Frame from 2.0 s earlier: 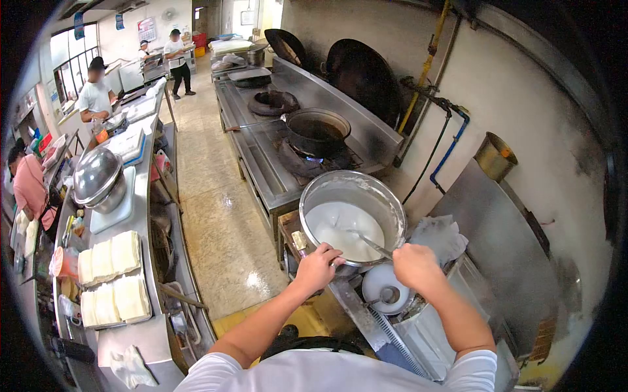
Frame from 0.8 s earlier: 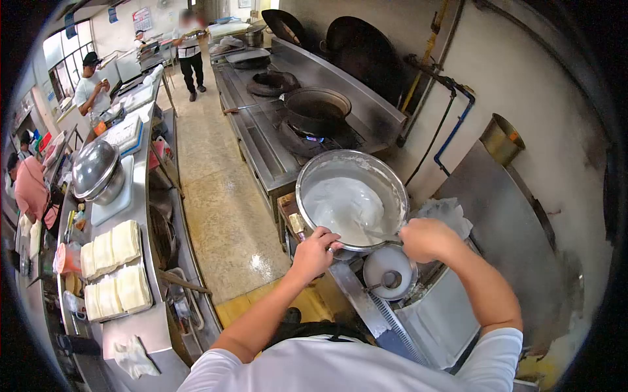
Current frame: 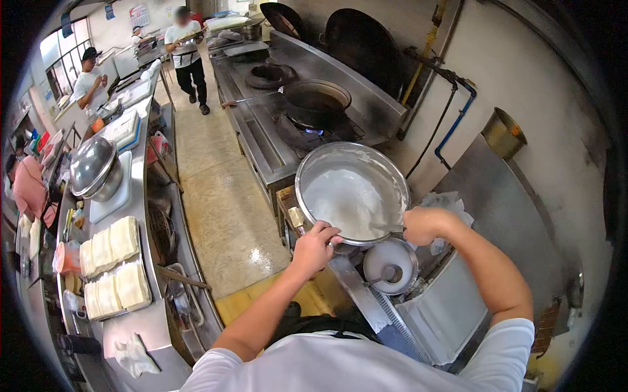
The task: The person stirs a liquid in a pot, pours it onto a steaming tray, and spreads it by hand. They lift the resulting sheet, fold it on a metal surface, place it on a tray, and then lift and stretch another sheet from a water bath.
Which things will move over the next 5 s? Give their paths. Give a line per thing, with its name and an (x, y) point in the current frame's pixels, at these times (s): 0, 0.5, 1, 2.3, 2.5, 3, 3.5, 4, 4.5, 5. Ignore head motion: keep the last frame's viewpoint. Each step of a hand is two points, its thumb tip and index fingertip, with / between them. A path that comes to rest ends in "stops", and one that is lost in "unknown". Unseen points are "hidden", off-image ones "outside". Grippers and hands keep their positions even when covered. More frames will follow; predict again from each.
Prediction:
long metal ladle with wooden handle: (391, 227) (369, 226) (368, 216) (400, 204) (374, 179) (339, 163) (301, 173) (295, 190) (299, 215) (299, 215)
small metal measuring scoop: (391, 274) (391, 274) (391, 274) (395, 272) (392, 272) (420, 242) (371, 168) (347, 181) (344, 185) (417, 200)
left hand: (340, 239)/(338, 233) (341, 239)/(338, 233) (342, 239)/(340, 232) (415, 208)/(425, 207) (387, 175)/(393, 173) (344, 150)/(345, 145) (304, 156)/(303, 153) (301, 175)/(302, 170) (303, 198)/(292, 189) (365, 256)/(361, 253)
right hand: (412, 235)/(419, 236) (395, 244)/(393, 250) (405, 260)/(397, 256) (389, 285)/(385, 284) (381, 278)/(377, 278) (402, 253)/(401, 251) (387, 183)/(384, 183) (355, 195)/(357, 195) (354, 201)/(356, 206) (426, 227)/(420, 225)

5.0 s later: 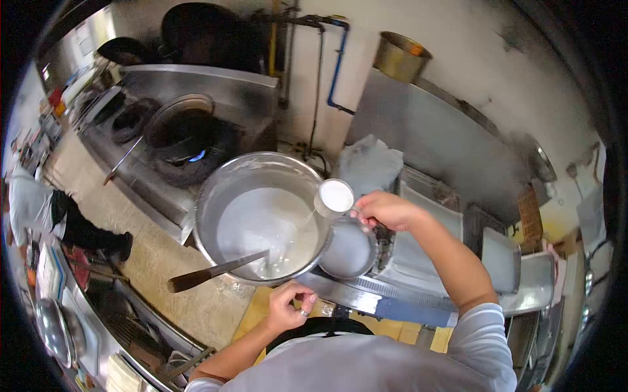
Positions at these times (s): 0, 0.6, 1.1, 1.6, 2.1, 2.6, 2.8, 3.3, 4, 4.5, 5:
small metal measuring scoop: (336, 198) (451, 229) (453, 234) (446, 246) (452, 244) (461, 220) (470, 228) (475, 243) (482, 248) (459, 240) (370, 208)
left hand: (315, 294)/(309, 293) (406, 286)/(403, 286) (407, 289)/(404, 290) (389, 288)/(387, 287) (388, 286)/(385, 285) (428, 274)/(420, 257) (430, 262)/(417, 242) (435, 232)/(423, 212) (440, 248)/(434, 219) (393, 239)/(378, 221) (352, 268)/(348, 264)
right hand: (361, 218)/(354, 218) (452, 243)/(454, 245) (453, 246)/(454, 248) (446, 258)/(445, 260) (450, 260)/(450, 261) (456, 235)/(455, 233) (463, 245)/(460, 245) (470, 264)/(468, 261) (477, 269)/(474, 265) (457, 266)/(454, 262) (394, 241)/(388, 231)

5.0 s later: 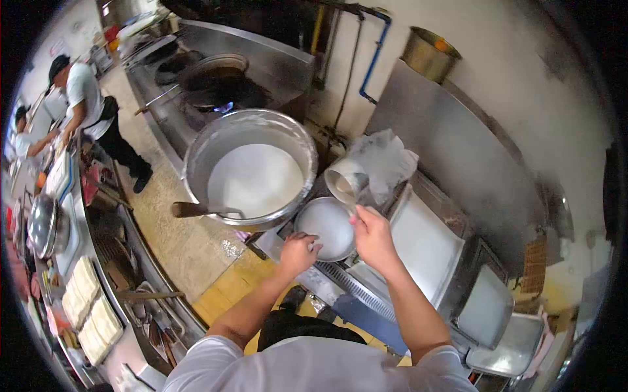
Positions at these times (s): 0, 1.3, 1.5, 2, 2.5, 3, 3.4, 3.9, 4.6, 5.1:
small metal measuring scoop: (346, 182) (328, 244) (319, 237) stops
steel steamer lid with cloth on its handle: (132, 377) (132, 377) (132, 377) (132, 377) (138, 389) (145, 384) (199, 366) (393, 322) (444, 258) (430, 239)
left hand: (318, 246)/(317, 240) (318, 317)/(313, 309) (298, 331)/(293, 323) (195, 391)/(190, 386) outside outside outside (368, 383)/(364, 368) (390, 299)/(392, 281) (377, 267)/(376, 250)
right hand: (357, 221)/(354, 210) (322, 276)/(322, 272) (304, 311)/(302, 308) (202, 384)/(196, 377) outside/(121, 387) (136, 391)/(132, 387) (200, 388)/(191, 378) (414, 336)/(418, 325) (466, 254)/(472, 252) (452, 226)/(458, 227)

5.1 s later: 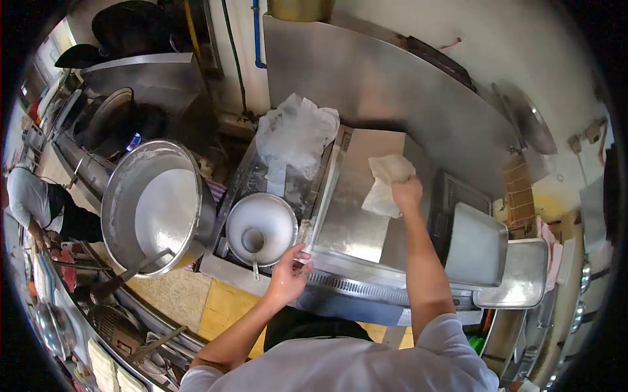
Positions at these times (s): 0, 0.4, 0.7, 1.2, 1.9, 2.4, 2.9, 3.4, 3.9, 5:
large white steaming cloth: outside outside outside outside outside outside outside outside outside (457, 333)
left hand: (310, 266)/(303, 247) (310, 260)/(304, 240) (319, 263)/(313, 244) (316, 285)/(308, 266) (313, 387)/(296, 382) outside outside outside outside (486, 349)/(496, 344)
right hand: (397, 181)/(407, 179) (391, 185)/(401, 182) (389, 188)/(395, 183) (376, 238)/(383, 226) (321, 380)/(311, 371) outside outside outside outside (475, 320)/(479, 317)

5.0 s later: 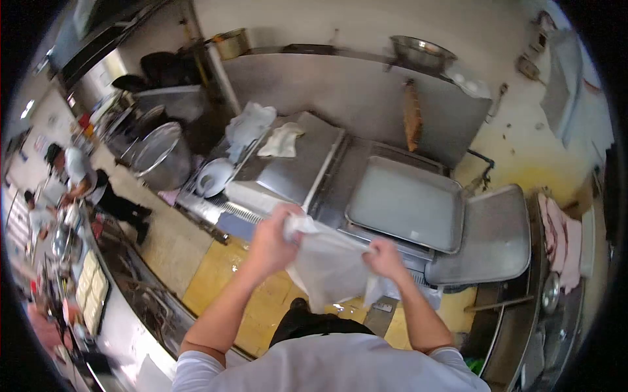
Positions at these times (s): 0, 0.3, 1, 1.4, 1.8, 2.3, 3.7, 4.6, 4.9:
large white steaming cloth: (332, 263) (388, 176) (398, 187) (399, 191) (402, 194) (409, 193) (402, 203) (404, 202) (393, 209)
left hand: (299, 234)/(297, 216) (310, 135)/(313, 122) (369, 216)/(371, 212) (375, 217)/(369, 215) (376, 222)/(373, 219) (411, 167)/(413, 165) (396, 166)/(410, 160) (394, 169)/(407, 162) (368, 178)/(367, 178)
right hand: (364, 255)/(372, 254) (457, 191)/(461, 189) (402, 226)/(406, 212) (413, 230)/(416, 220) (424, 235)/(426, 220) (416, 205)/(412, 203) (407, 195)/(404, 190) (402, 192)/(399, 188) (431, 222)/(433, 221)

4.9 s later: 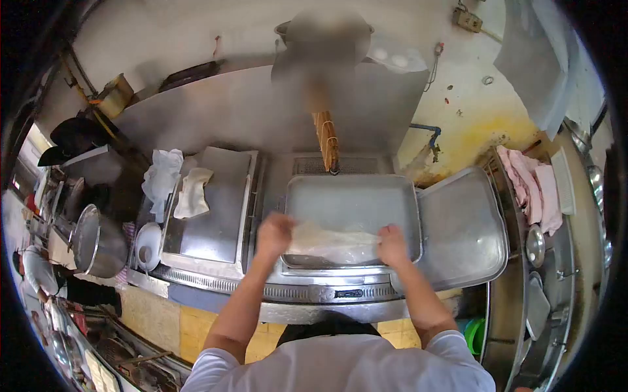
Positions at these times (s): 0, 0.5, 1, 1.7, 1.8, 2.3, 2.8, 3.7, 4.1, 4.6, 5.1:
large white steaming cloth: (332, 243) (344, 246) (341, 249) (331, 243) (341, 251) (344, 258) (333, 239) (336, 242) (330, 239) (337, 242) (340, 244)
left hand: (290, 223)/(289, 223) (340, 211)/(344, 205) (319, 220)/(335, 208) (288, 219)/(296, 209) (326, 232)/(338, 225) (332, 233)/(347, 223) (250, 214)/(246, 212) (292, 210)/(294, 205) (299, 213)/(299, 207) (326, 244)/(322, 241) (302, 220)/(304, 210)
right hand: (382, 239)/(383, 236) (343, 234)/(339, 232) (334, 242)/(329, 236) (379, 240)/(376, 235) (357, 234)/(351, 226) (349, 235)/(343, 228) (411, 227)/(409, 226) (388, 239)/(387, 236) (369, 232)/(367, 228) (375, 240)/(380, 240) (389, 235)/(387, 231)

